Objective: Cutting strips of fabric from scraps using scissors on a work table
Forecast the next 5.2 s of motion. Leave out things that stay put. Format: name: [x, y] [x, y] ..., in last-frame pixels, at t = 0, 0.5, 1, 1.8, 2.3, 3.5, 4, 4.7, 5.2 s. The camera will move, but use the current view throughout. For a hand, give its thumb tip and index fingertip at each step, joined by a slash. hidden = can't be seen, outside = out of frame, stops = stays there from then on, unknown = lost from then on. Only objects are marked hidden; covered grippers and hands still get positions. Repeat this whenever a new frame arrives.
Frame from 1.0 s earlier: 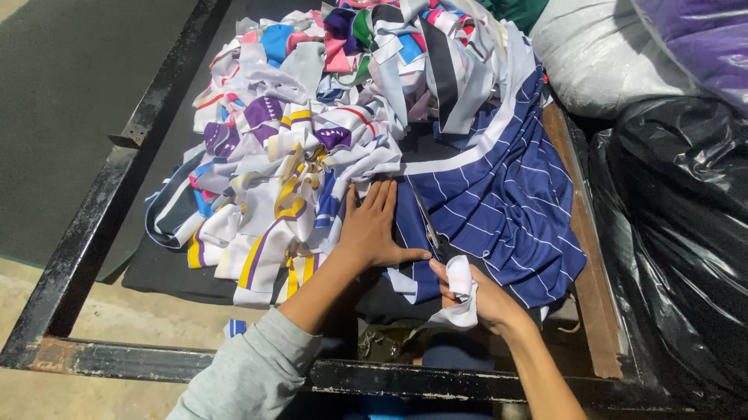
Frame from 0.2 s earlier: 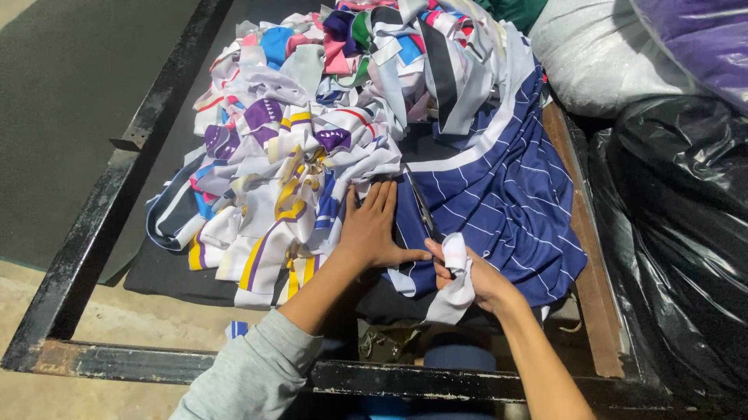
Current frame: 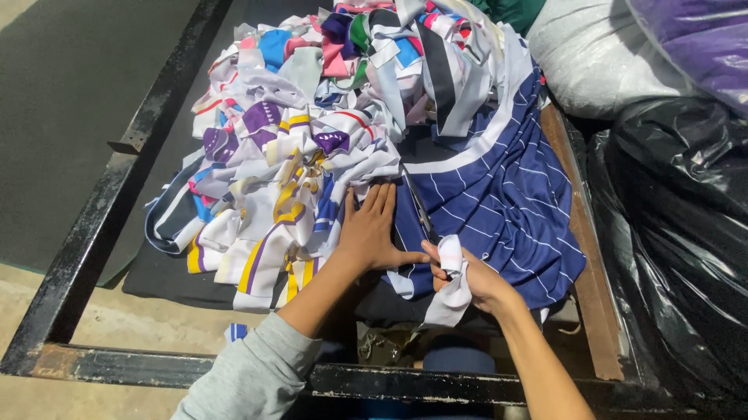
large scissors with white cloth-wrapped handle: [430, 231] [426, 221] [421, 203] [530, 303] [549, 301] [544, 312] [543, 312] [548, 311] [539, 306]
navy pinstriped fabric: [499, 212] [499, 212] [499, 212] [519, 198] [505, 190] [511, 163] [506, 160] [498, 169] [494, 158]
left hand: [429, 262]/[392, 189] [429, 260]/[393, 189] [428, 257]/[394, 189] [497, 229]/[473, 186] [491, 233]/[478, 203] [520, 149]/[507, 114] [508, 197]/[503, 191] [462, 189]/[467, 183] [451, 210]/[437, 177]
right hand: [424, 240]/[435, 266] [417, 222]/[434, 257] [426, 206]/[436, 248] [501, 350]/[504, 353] [522, 350]/[528, 363] [511, 349]/[521, 374] [510, 352]/[523, 377] [511, 351]/[516, 377] [504, 350]/[516, 374]

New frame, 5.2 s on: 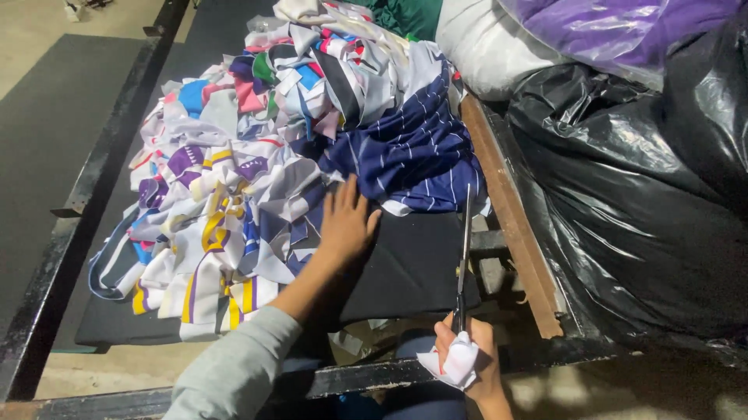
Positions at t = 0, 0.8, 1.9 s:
navy pinstriped fabric: [406, 154] [402, 184] [402, 157]
left hand: [378, 209]/[359, 181] [403, 244]/[388, 227] [411, 203]/[424, 169]

